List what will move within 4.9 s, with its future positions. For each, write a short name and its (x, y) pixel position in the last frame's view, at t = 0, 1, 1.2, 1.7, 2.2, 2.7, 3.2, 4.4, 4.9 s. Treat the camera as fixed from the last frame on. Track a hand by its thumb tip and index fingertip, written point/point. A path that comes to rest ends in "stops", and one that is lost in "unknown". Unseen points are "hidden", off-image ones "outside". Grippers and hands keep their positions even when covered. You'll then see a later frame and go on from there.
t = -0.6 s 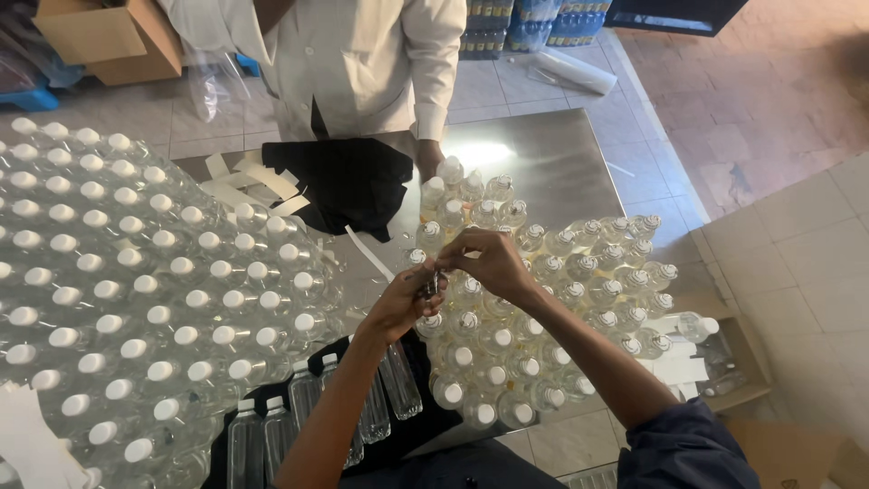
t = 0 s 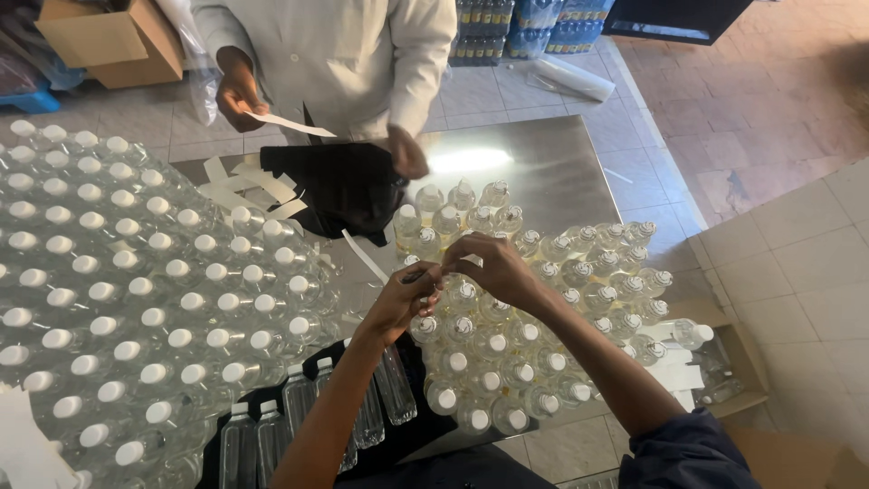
bunch of clear plastic cap seals: (422, 285) (408, 204) (400, 181) (407, 185) (404, 186) (419, 189) (418, 189) (381, 363) (377, 347)
clear printed cap seal: (441, 273) (436, 199) (430, 176) (430, 181) (429, 191) hidden hidden hidden hidden
left hand: (437, 272)/(442, 278) (432, 203)/(430, 205) (423, 179)/(420, 177) (422, 185)/(423, 182) (420, 181)/(420, 182) (430, 181)/(428, 188) (427, 183)/(426, 186) (376, 341)/(402, 340) (397, 332)/(408, 341)
right hand: (447, 266)/(444, 265) (443, 198)/(441, 197) (441, 182)/(442, 178) (438, 184)/(438, 184) (434, 191)/(430, 190) (444, 199)/(433, 186) (454, 203)/(429, 191) (395, 337)/(382, 325) (399, 338)/(402, 332)

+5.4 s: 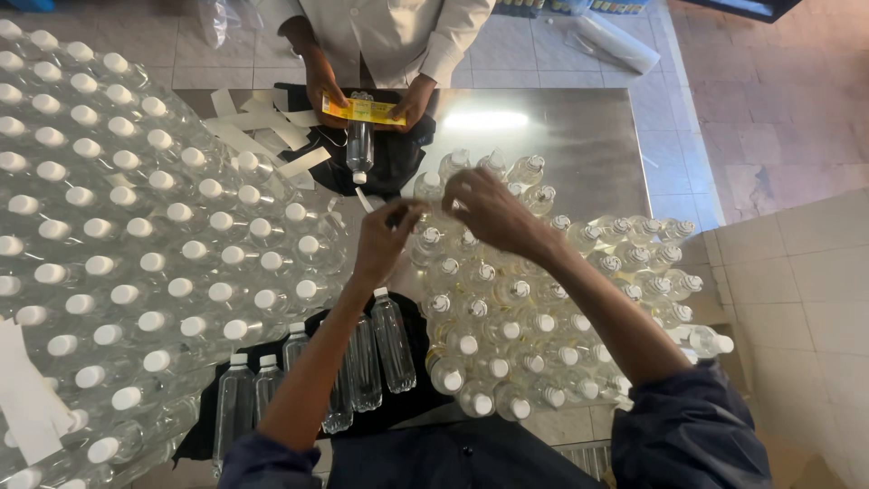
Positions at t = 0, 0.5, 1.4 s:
bunch of clear plastic cap seals: (395, 217) (402, 178) (409, 186)
clear printed cap seal: (432, 206) (428, 168) hidden
left hand: (423, 205)/(425, 206) (419, 171)/(426, 172) (427, 170)/(429, 177)
right hand: (450, 213)/(448, 210) (438, 169)/(437, 163) (443, 195)/(426, 176)

